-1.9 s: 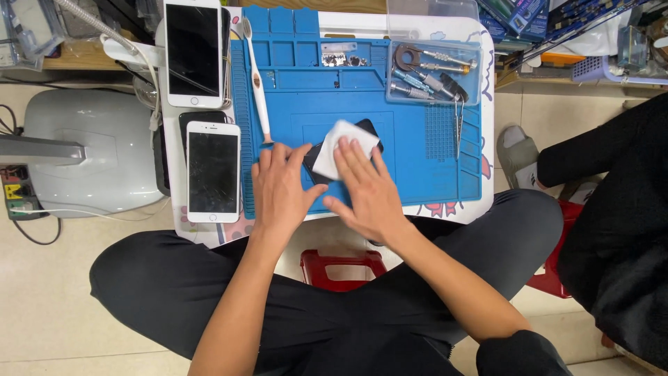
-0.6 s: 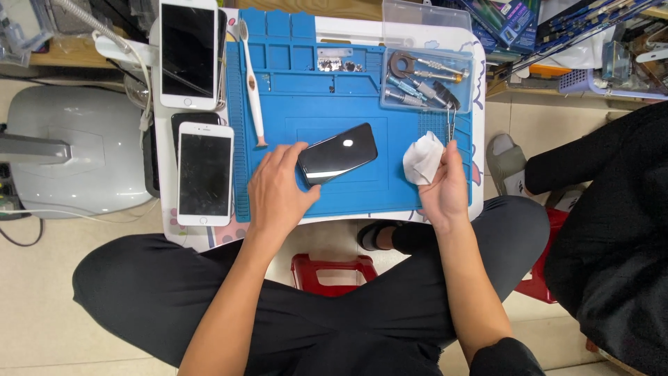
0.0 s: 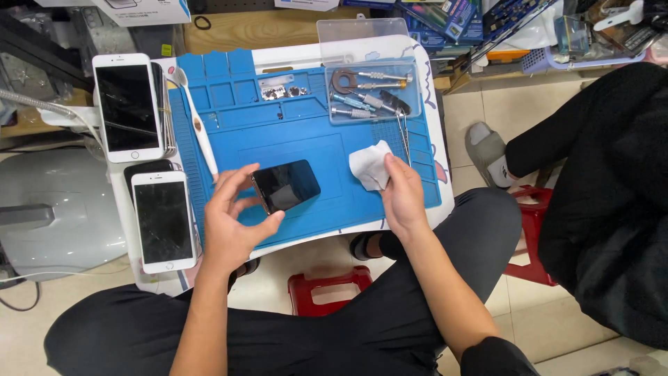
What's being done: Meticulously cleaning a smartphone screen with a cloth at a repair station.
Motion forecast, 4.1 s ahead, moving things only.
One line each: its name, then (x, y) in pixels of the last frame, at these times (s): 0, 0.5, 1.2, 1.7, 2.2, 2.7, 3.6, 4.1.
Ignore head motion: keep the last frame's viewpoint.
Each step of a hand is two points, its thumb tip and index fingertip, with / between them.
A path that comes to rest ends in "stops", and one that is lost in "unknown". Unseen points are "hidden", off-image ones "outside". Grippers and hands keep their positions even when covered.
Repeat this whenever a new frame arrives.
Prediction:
black smartphone: (287, 186) (303, 188) (296, 185) (295, 184) (303, 183) (320, 212) (317, 224) (304, 221)
white cleaning cloth: (371, 166) (339, 170) (302, 166) (301, 176) (301, 164) (308, 196) (310, 208) (310, 207)
left hand: (282, 217)/(257, 168) (327, 219)/(293, 159) (324, 207)/(287, 154) (327, 206)/(288, 148) (327, 206)/(292, 153) (344, 232)/(319, 180) (340, 254)/(311, 173) (288, 227)/(292, 215)
right hand: (389, 156)/(375, 156) (352, 187)/(333, 170) (329, 195)/(300, 164) (345, 219)/(291, 172) (351, 192)/(297, 164) (361, 220)/(309, 208) (337, 224)/(311, 210) (331, 214)/(311, 207)

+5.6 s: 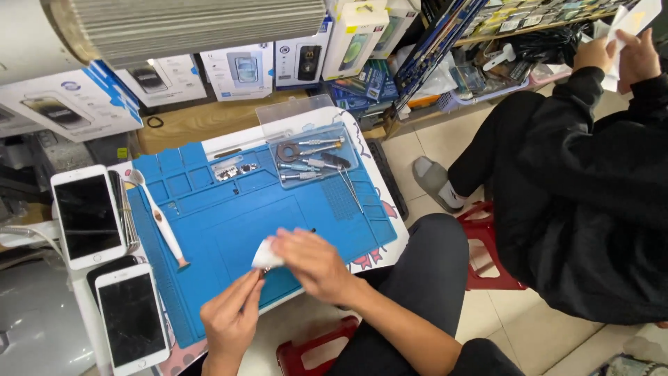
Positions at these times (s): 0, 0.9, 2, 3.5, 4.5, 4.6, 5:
black smartphone: (273, 263) (284, 256) (255, 258) (261, 278) (260, 284) stops
white cleaning cloth: (267, 255) (291, 236) (288, 242) (283, 273) (274, 286) stops
left hand: (260, 284)/(256, 271) (267, 272)/(267, 256) (274, 278)/(222, 238) (278, 271)/(252, 254) (271, 276)/(263, 259) (279, 280)/(268, 258) (277, 281)/(268, 255)
right hand: (286, 260)/(273, 247) (303, 251)/(290, 229) (292, 248)/(290, 231) (288, 276)/(282, 273) (281, 279)/(274, 280) stops

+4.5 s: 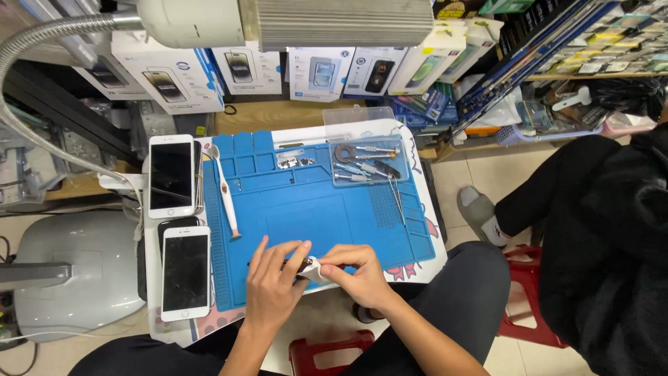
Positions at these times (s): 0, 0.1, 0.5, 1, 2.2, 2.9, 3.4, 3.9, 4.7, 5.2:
black smartphone: (301, 267) (302, 268) (302, 268) (311, 276) (302, 271) (279, 246) (289, 226) (299, 236) (279, 228) (276, 248)
white cleaning cloth: (313, 272) (314, 272) (316, 270) (324, 275) (317, 270) (397, 217) (331, 227) (302, 252) (313, 221) (296, 246)
left hand: (310, 263)/(308, 244) (317, 269)/(312, 244) (313, 270)/(313, 242) (323, 284)/(323, 247) (328, 273)/(317, 238) (312, 261)/(266, 208) (322, 239)/(295, 200) (323, 258)/(312, 214) (314, 254)/(287, 195) (313, 269)/(281, 211)
right hand: (321, 267)/(314, 266) (321, 268)/(315, 268) (321, 268)/(314, 264) (322, 262)/(325, 264) (316, 262)/(316, 264) (410, 195)/(408, 210) (317, 232)/(315, 230) (302, 250)/(296, 257) (312, 221)/(302, 212) (323, 261)/(293, 235)

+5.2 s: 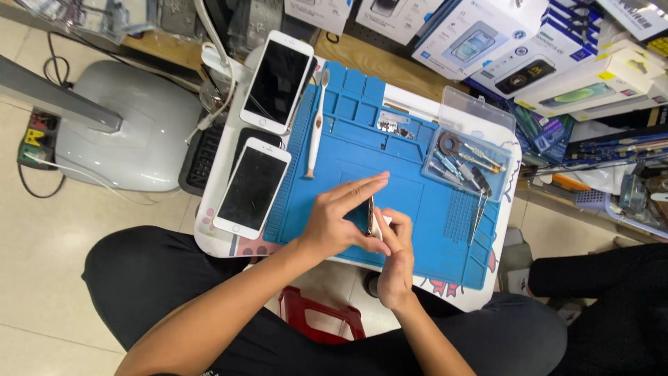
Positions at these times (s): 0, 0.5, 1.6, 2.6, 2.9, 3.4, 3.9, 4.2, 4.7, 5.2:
black smartphone: (368, 217) (381, 230) (367, 216) (377, 217) (376, 211) stops
white cleaning cloth: (380, 222) (392, 217) (372, 217) (416, 255) (397, 252) (393, 234) (401, 247) (388, 242) (384, 238) (394, 224)
left hand: (395, 256)/(389, 182) (400, 267)/(402, 200) (398, 242)/(383, 193) (374, 243)/(411, 200) (389, 268)/(414, 218) (393, 233)/(394, 236) (391, 241)/(393, 239) (374, 236)/(381, 235) (387, 218)/(383, 217) (392, 222)/(391, 200)
right hand: (407, 253)/(378, 209) (390, 221)/(391, 217) (375, 220)/(372, 212) (419, 244)/(412, 234) (396, 234)/(388, 230) (394, 238)/(390, 226) (432, 239)/(424, 250) (416, 248)/(403, 245) (412, 224)/(393, 238) (409, 220)/(396, 225)

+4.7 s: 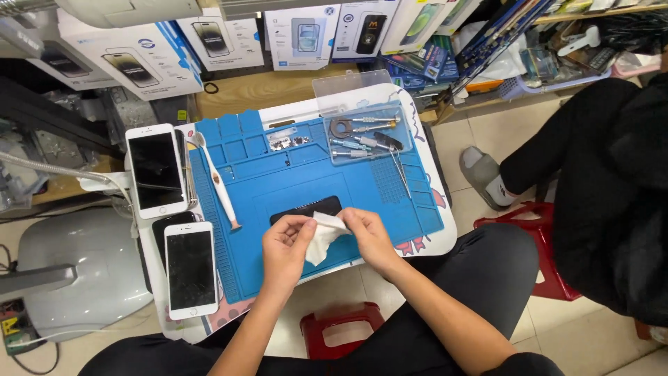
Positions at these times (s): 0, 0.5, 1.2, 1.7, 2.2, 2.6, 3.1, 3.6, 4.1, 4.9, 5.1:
white cleaning cloth: (325, 236) (326, 220) (330, 225) (323, 213) (315, 226) (314, 204) (297, 226) (287, 221) (284, 233) (280, 226) (288, 228)
left hand: (314, 219)/(314, 220) (319, 220)/(313, 201) (318, 233)/(308, 212) (289, 262)/(274, 211) (284, 253)/(267, 218) (284, 251)/(267, 218) (289, 253)/(265, 230) (279, 252)/(274, 245) (275, 252)/(274, 248) (282, 250)/(281, 251) (281, 250)/(280, 249)
right hand: (343, 210)/(334, 231) (336, 209)/(329, 219) (342, 220)/(341, 222) (322, 257)/(321, 227) (304, 282)/(303, 226) (302, 247)/(312, 192) (287, 291)/(284, 225) (279, 273)/(272, 221) (282, 290)/(272, 238) (275, 256)/(269, 225) (280, 262)/(276, 225)

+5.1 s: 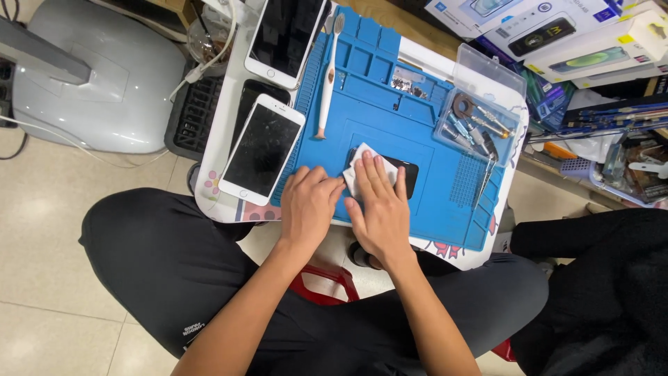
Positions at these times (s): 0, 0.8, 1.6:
white cleaning cloth: (367, 170) (364, 176) (405, 189)
right hand: (343, 197)/(355, 161) (335, 206)/(347, 168) (382, 207)/(406, 176)

